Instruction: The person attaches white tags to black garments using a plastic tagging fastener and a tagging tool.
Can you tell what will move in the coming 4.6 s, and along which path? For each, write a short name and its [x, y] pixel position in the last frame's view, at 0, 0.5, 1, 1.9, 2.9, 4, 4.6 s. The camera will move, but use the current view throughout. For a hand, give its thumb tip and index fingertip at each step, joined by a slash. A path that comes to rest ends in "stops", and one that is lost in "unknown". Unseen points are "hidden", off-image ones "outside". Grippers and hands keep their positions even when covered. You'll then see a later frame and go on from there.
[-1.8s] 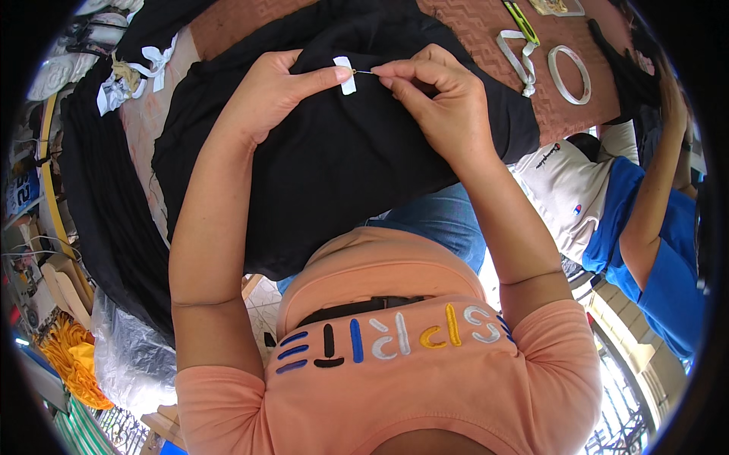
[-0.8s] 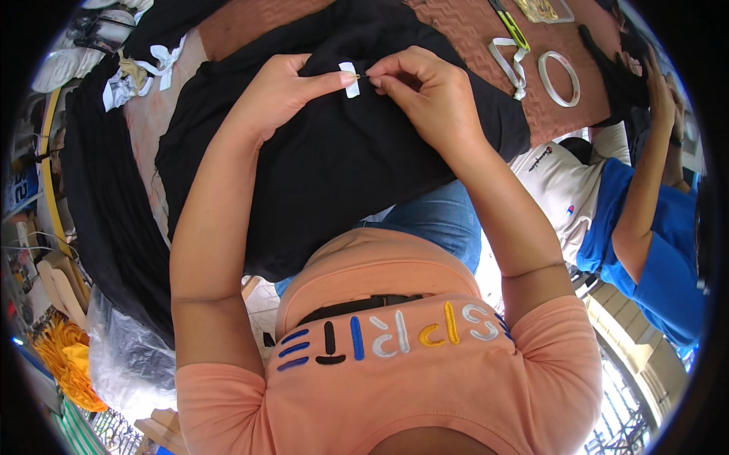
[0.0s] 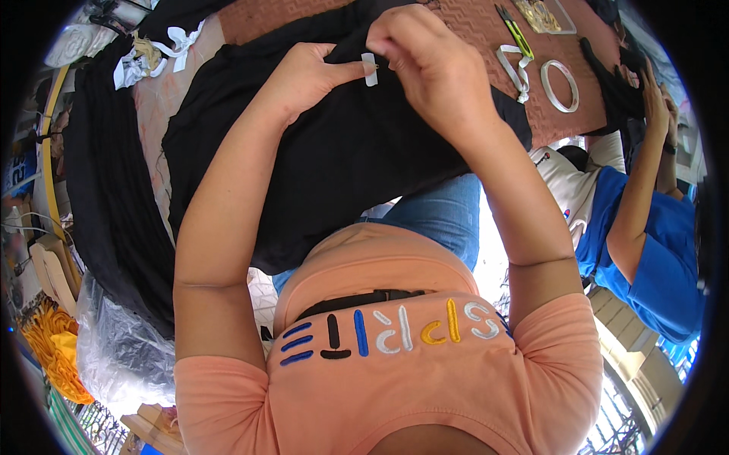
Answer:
sewing needle with thread: [372, 48] [405, 32] [415, 34] [392, 77] [380, 71] [370, 65] [403, 31]
right hand: [385, 37]/[383, 36] [422, 36]/[424, 29] [435, 33]/[436, 30] [411, 74]/[409, 68] [399, 85]/[395, 74] [378, 70]/[378, 66] [423, 33]/[421, 27]

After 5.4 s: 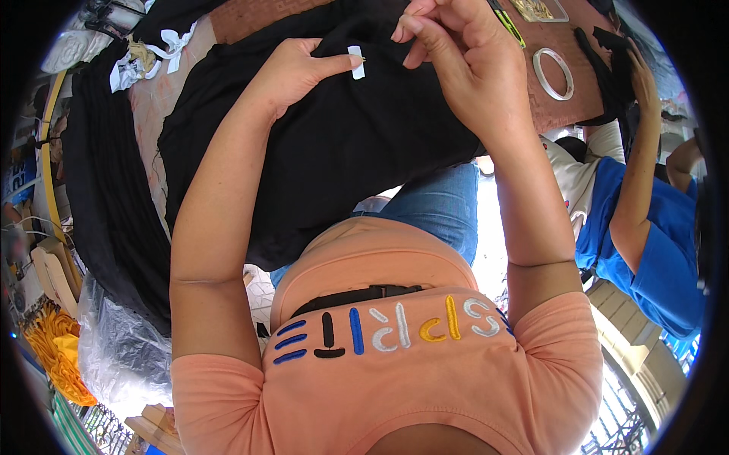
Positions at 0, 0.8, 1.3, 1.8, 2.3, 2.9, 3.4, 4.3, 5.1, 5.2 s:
black garment with white tag: [339, 142] [338, 144] [337, 144] [338, 143] [338, 143] [340, 141] [344, 143] [344, 143] [344, 124] [338, 104]
sewing needle with thread: [399, 24] [374, 74] [369, 68] [369, 68] [368, 65] [362, 27] [355, 6] hidden hidden hidden
left hand: [361, 63]/[352, 58] [357, 67]/[350, 66] [354, 69]/[352, 68] [356, 69]/[351, 67] [356, 69]/[346, 58] [354, 65]/[339, 39] [357, 72]/[346, 61] [362, 76]/[351, 70] outside unknown
right hand: [419, 23]/[417, 18] [386, 80]/[383, 73] [389, 80]/[382, 70] [388, 79]/[381, 71] [384, 76]/[382, 67] [368, 20]/[375, 28] [356, 2]/[356, 13] outside [377, 64]/[370, 27] [388, 21]/outside

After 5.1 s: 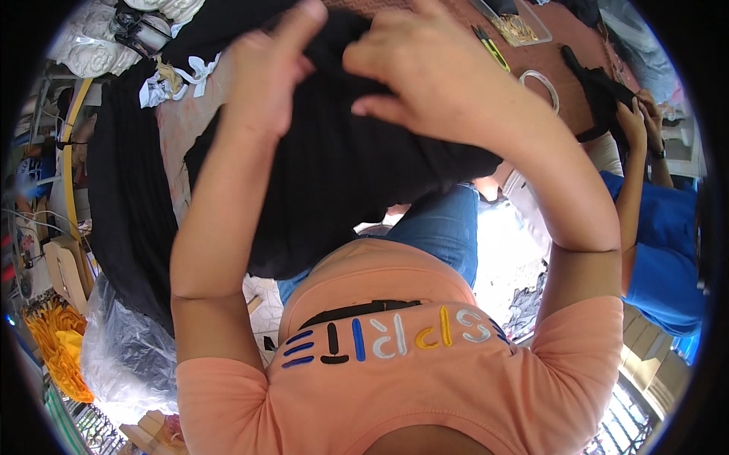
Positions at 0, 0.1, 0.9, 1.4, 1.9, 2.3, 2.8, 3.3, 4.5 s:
black garment with white tag: [342, 148] [334, 131] [343, 161] [342, 163] [346, 160] stops
sewing needle with thread: hidden hidden [371, 107] [386, 102] [463, 50] [478, 46] [478, 45] [376, 111] [378, 108]
left hand: [300, 8]/[308, 43] outside [355, 104]/[355, 98] [354, 89]/[348, 80] [361, 92]/[358, 80] [367, 95]/[362, 82] [366, 89]/[359, 81] [360, 103]/[355, 113] [366, 110]/[362, 106]
right hand: [367, 98]/[360, 68] [372, 63]/[369, 30] [379, 109]/[385, 96] [403, 105]/[404, 98] [474, 58]/[480, 51] [492, 51]/[477, 49] [487, 54]/[478, 39] [390, 131]/[380, 117] [391, 133]/[381, 116]

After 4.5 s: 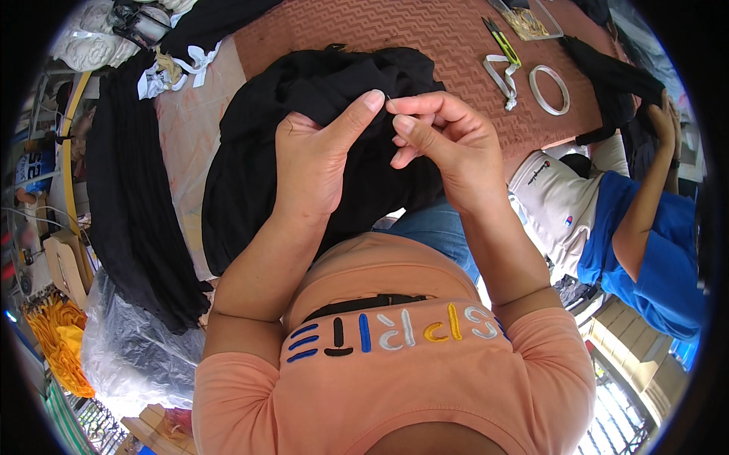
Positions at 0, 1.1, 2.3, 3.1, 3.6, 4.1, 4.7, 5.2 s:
black garment with white tag: [355, 157] [357, 162] [363, 167] [368, 168] [358, 165] [352, 163] [360, 166] [371, 172]
sewing needle with thread: [388, 99] [391, 102] [403, 103] [407, 112] [394, 105] [376, 88] [400, 68] [464, 23]
left hand: [375, 101]/[371, 96] [376, 104]/[376, 96] [399, 105]/[394, 89] [402, 112]/[399, 90] [392, 98]/[382, 82] [356, 75]/[359, 70] [395, 97]/[395, 76] [420, 118]/[412, 98]
right hand: [401, 126]/[390, 108] [401, 117]/[398, 111] [427, 96]/[417, 94] [427, 82]/[426, 75] [422, 87]/[423, 77] [398, 164]/[400, 129] [407, 98]/[415, 79] [470, 21]/[456, 21]

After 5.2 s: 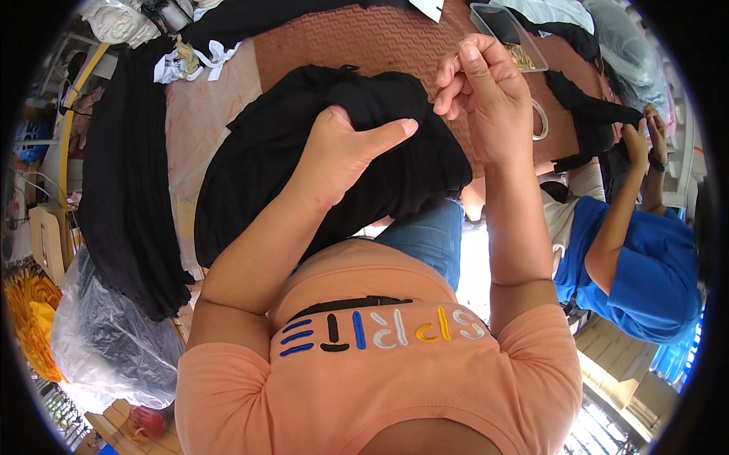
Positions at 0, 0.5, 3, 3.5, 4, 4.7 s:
black garment with white tag: [367, 171] [364, 165] [264, 334] [251, 100] outside [317, 140]
sewing needle with thread: [458, 52] [471, 37] hidden hidden hidden hidden
left hand: [414, 127]/[408, 111] [403, 115]/[401, 104] unknown
right hand: [462, 51]/[451, 50] [475, 36]/[470, 31] unknown

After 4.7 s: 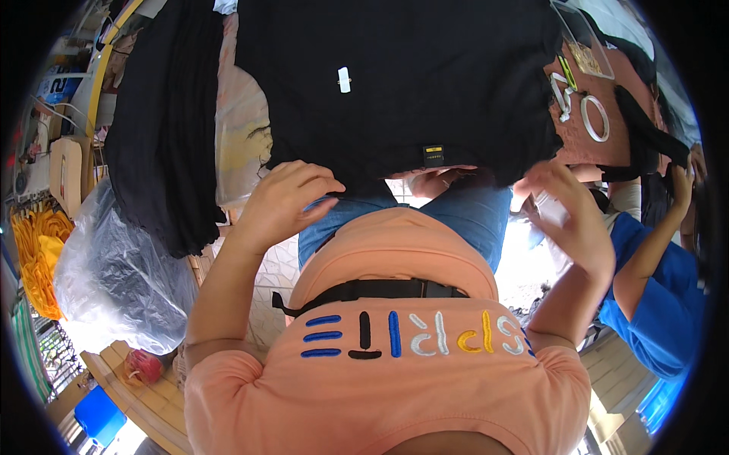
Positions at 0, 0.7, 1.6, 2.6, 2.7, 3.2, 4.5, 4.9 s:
black garment with white tag: [399, 85] [384, 85] [386, 61] [382, 56] [381, 57] [382, 58] [384, 41] [387, 38]
sewing needle with thread: hidden hidden [368, 97] [354, 106] [359, 107] [358, 108] hidden hidden
left hand: [324, 197]/[335, 188] [360, 151]/[357, 140] [351, 117]/[343, 100] [335, 80]/[323, 76] [334, 81]/[321, 76] [336, 82]/[324, 76] [338, 69]/[335, 46] [325, 92]/[316, 73]
right hand: [534, 223]/[532, 194] [456, 218]/[440, 199] [380, 102]/[376, 98] [360, 104]/[359, 98] [372, 107]/[369, 103] [370, 107]/[361, 102] [347, 101]/[341, 92] [349, 57]/[348, 42]

